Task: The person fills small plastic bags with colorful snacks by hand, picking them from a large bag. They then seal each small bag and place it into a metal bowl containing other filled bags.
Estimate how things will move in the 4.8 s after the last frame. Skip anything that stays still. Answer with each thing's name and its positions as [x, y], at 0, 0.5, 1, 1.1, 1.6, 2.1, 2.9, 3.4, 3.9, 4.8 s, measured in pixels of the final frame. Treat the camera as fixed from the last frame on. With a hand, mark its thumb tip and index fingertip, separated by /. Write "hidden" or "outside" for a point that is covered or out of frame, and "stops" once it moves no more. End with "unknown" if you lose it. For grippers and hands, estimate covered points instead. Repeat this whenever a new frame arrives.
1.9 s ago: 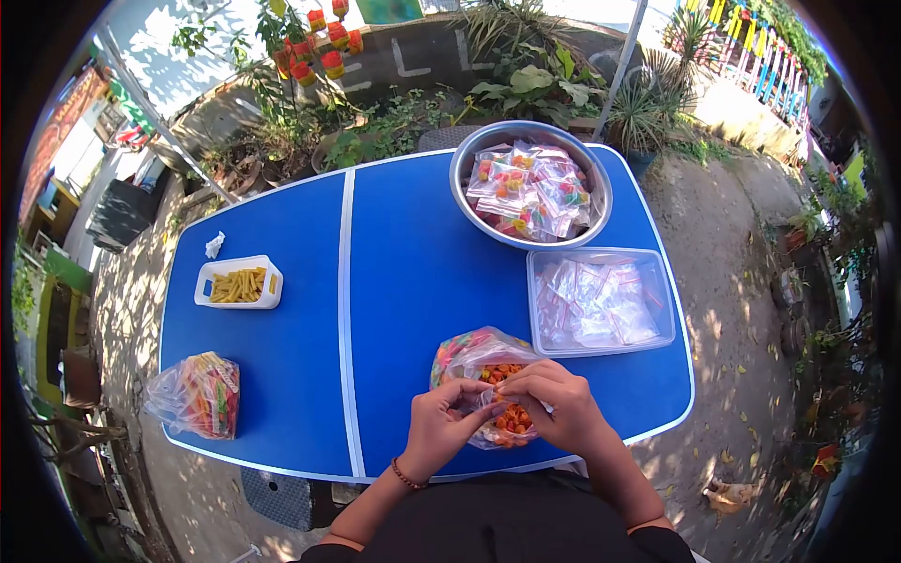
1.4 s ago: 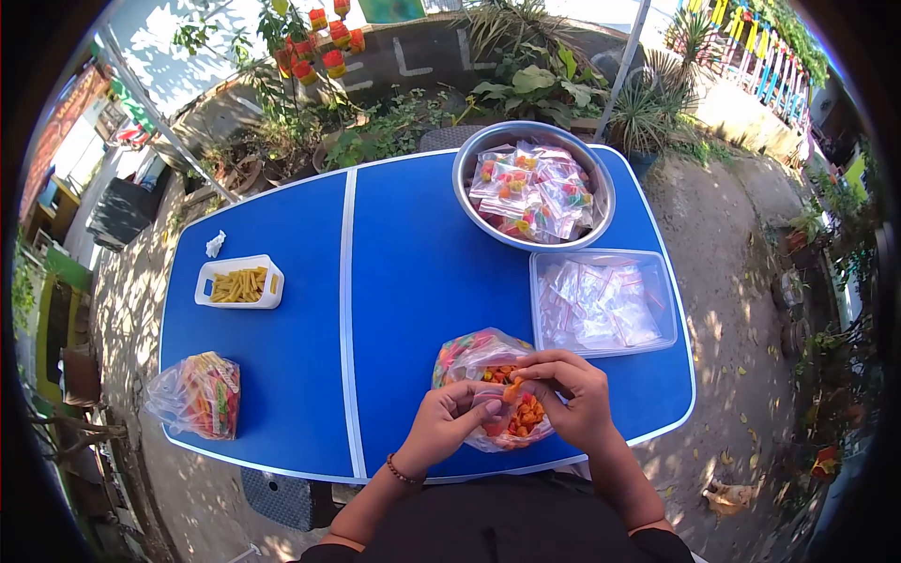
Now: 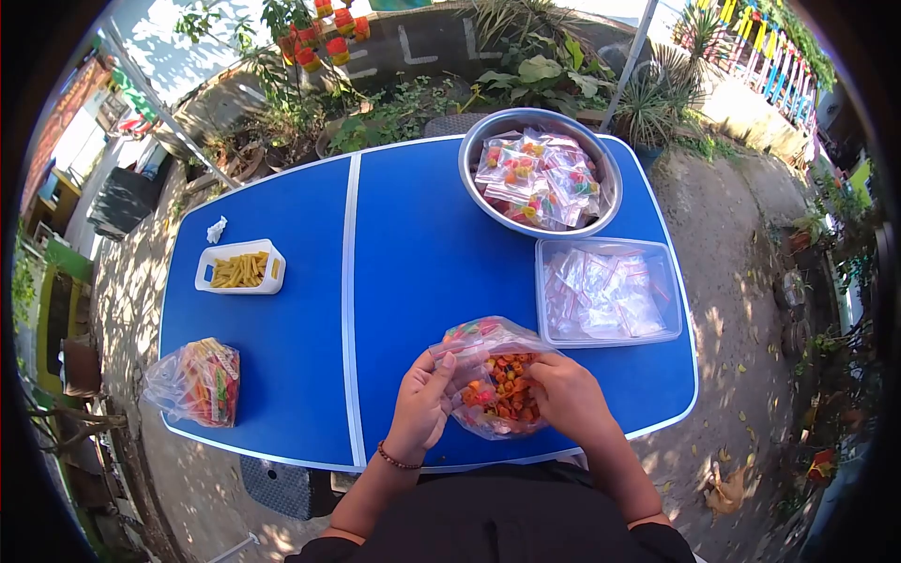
small clear zip bag: [467, 381] [461, 376] [460, 376] [460, 374] [460, 375] [477, 381] [491, 396] [489, 390] [469, 381] [470, 380]
left hand: [446, 354]/[463, 344] [435, 352]/[454, 341] [435, 353]/[454, 341] [437, 352]/[455, 340] [435, 353]/[453, 345] [463, 363]/[476, 353] [507, 397]/[503, 376] [495, 387]/[489, 366] [470, 373]/[468, 358] [474, 374]/[474, 362]
right hand: [535, 390]/[530, 377] [492, 391]/[481, 362] [502, 386]/[500, 370] [499, 384]/[495, 370] [529, 392]/[529, 375] [516, 387]/[511, 376] [530, 389]/[520, 378] [543, 393]/[537, 382] [538, 428]/[539, 416] [512, 377]/[508, 370]

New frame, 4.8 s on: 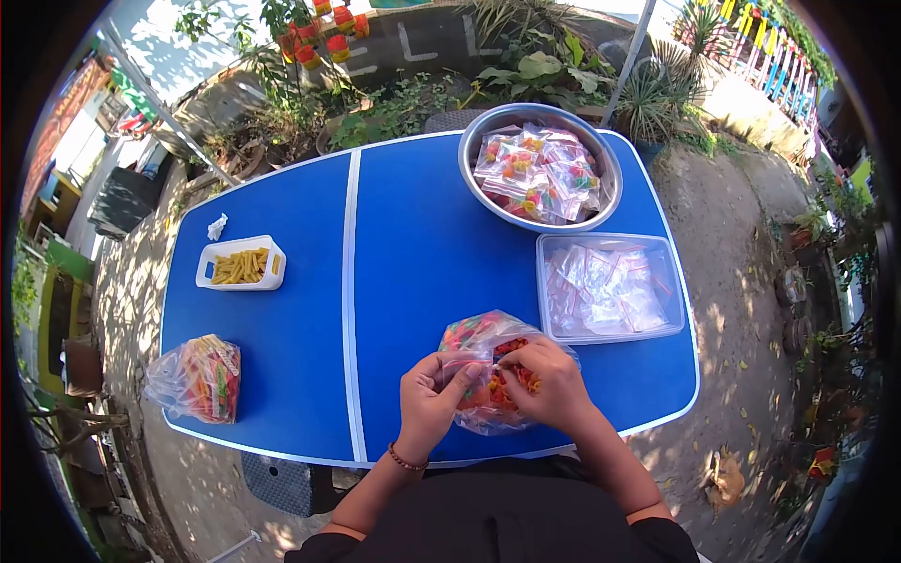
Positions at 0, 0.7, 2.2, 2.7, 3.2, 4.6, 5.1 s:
small clear zip bag: [470, 374] [469, 371] [486, 378] [490, 390] [506, 395] [532, 365] [555, 209]
left hand: [475, 368]/[475, 356] [464, 360]/[471, 345] [493, 383]/[486, 361] [501, 394]/[496, 370] [493, 390]/[498, 380] [521, 376]/[523, 360] [511, 304]/[497, 277]
right hand: [512, 372]/[509, 364] [522, 383]/[516, 373] [496, 393]/[501, 384] [518, 379]/[518, 370] [529, 392]/[532, 380] [556, 373]/[551, 360] [576, 213]/[575, 199]

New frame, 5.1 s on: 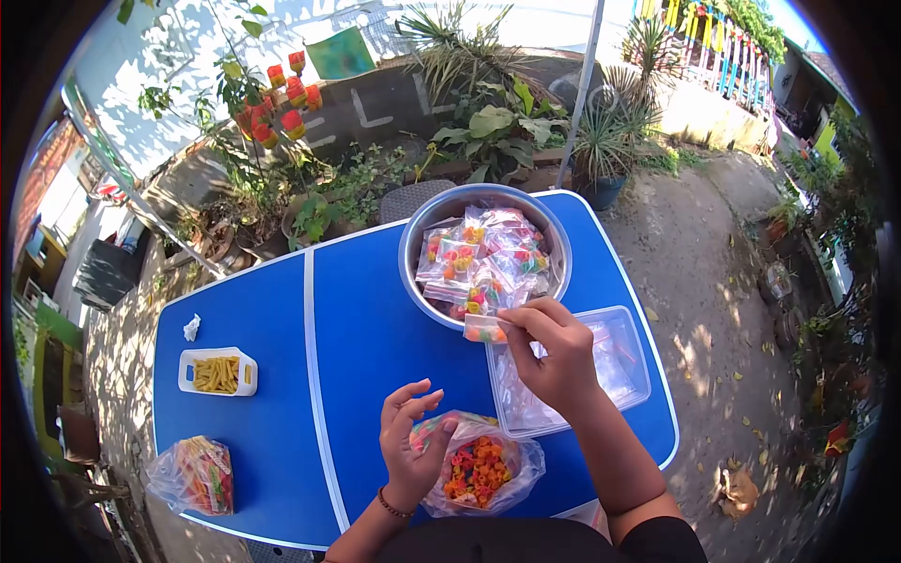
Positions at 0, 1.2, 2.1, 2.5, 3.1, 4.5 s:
small clear zip bag: hidden hidden hidden [581, 389] [427, 474] [440, 487]
left hand: [455, 420]/[439, 396] [550, 461]/[556, 437] [532, 459]/[538, 440] [523, 452]/[522, 429] [417, 480]/[435, 458] [449, 488]/[444, 476]
right hand: [509, 329]/[506, 315] [591, 422]/[594, 411] [586, 398]/[581, 394] [583, 399]/[585, 383] [453, 497]/[446, 493] [482, 479]/[476, 474]

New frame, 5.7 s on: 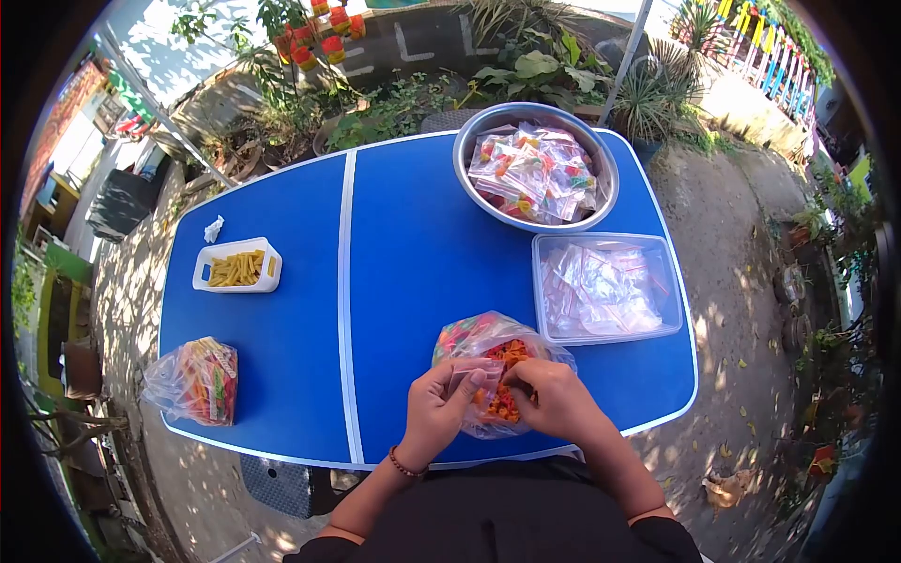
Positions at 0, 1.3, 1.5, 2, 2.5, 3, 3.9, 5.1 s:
small clear zip bag: [477, 377] [494, 392] [490, 394] [478, 381] [474, 381] [467, 370] [483, 386] [447, 360]
left hand: [480, 376]/[488, 362] [501, 398]/[497, 377] [502, 396]/[498, 375] [488, 386]/[481, 366] [485, 386]/[478, 363] [476, 371]/[471, 354] [501, 392]/[489, 371] [436, 348]/[447, 330]
right hand: [513, 393]/[510, 380] [522, 377]/[536, 367] [517, 388]/[526, 378] [486, 387]/[474, 365] [482, 397]/[474, 374] [518, 386]/[507, 369] [523, 379]/[512, 363] [500, 391]/[500, 378]

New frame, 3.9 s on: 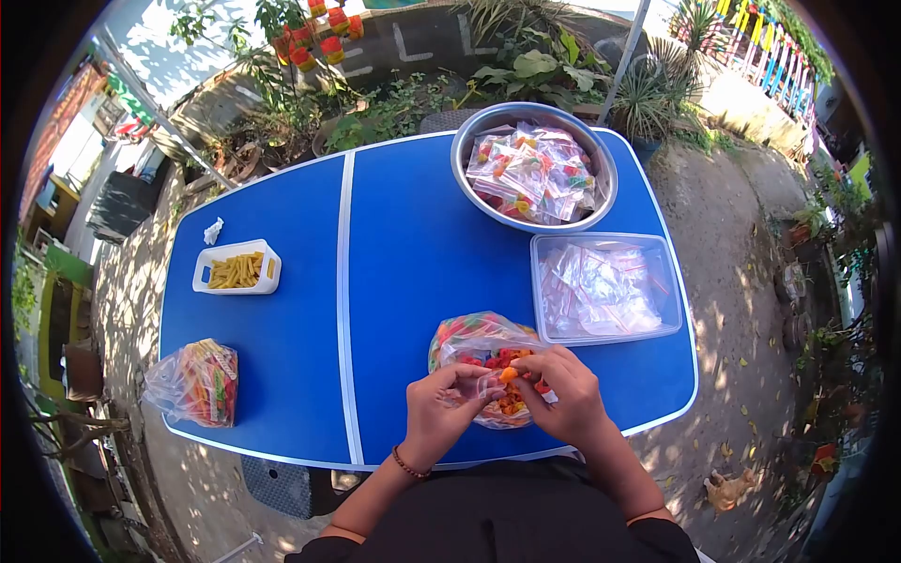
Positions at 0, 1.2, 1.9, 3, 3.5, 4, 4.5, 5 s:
small clear zip bag: [481, 387] [445, 361] [488, 391] [448, 360] [455, 364] [456, 369] [456, 375] [484, 393]
left hand: [500, 393]/[488, 372] [434, 349]/[445, 331] [493, 397]/[500, 368] [429, 350]/[444, 333] [436, 353]/[452, 338] [438, 356]/[452, 341] [450, 361]/[457, 350] [496, 398]/[487, 376]
right hand: [521, 380]/[510, 364] [498, 391]/[499, 379] [524, 392]/[515, 379] [501, 377]/[497, 359] [500, 383]/[500, 370] [518, 388]/[511, 378] [498, 379]/[499, 368] [512, 390]/[509, 374]

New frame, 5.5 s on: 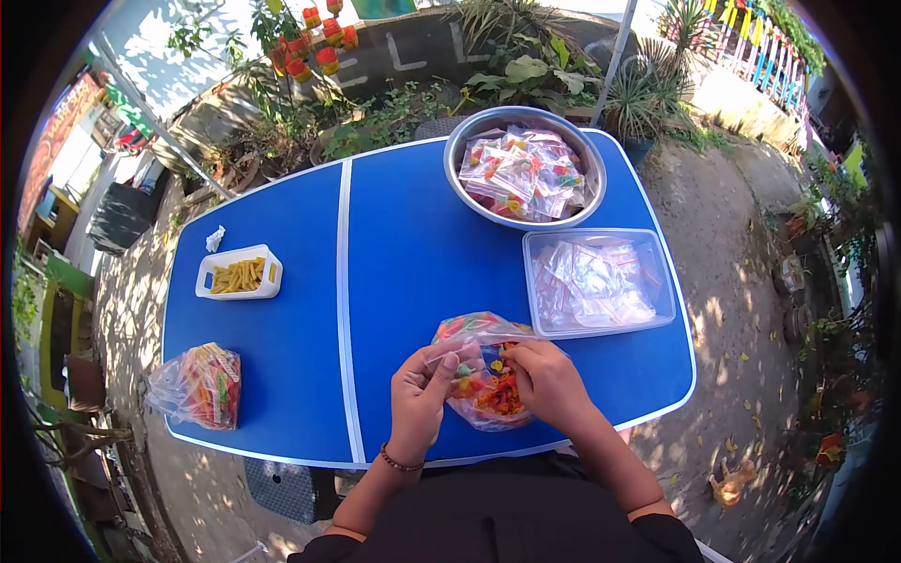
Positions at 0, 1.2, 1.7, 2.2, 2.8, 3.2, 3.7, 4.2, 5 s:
small clear zip bag: [462, 366] [454, 374] [490, 387] [496, 383] [500, 392] [499, 394] [508, 401] [519, 364] [522, 194]
left hand: [451, 358]/[460, 340] [451, 359]/[456, 346] [495, 389]/[501, 371] [479, 376]/[481, 369] [495, 387]/[492, 382] [504, 393]/[497, 389] [509, 399]/[503, 395] [520, 376]/[508, 354] [475, 315]/[466, 301]
right hand: [515, 367]/[507, 353] [503, 371]/[497, 363] [512, 387]/[508, 372] [521, 378]/[524, 368] [514, 391]/[519, 383] [517, 394]/[516, 389] [526, 399]/[528, 396] [539, 374]/[538, 364] [541, 223]/[538, 205]

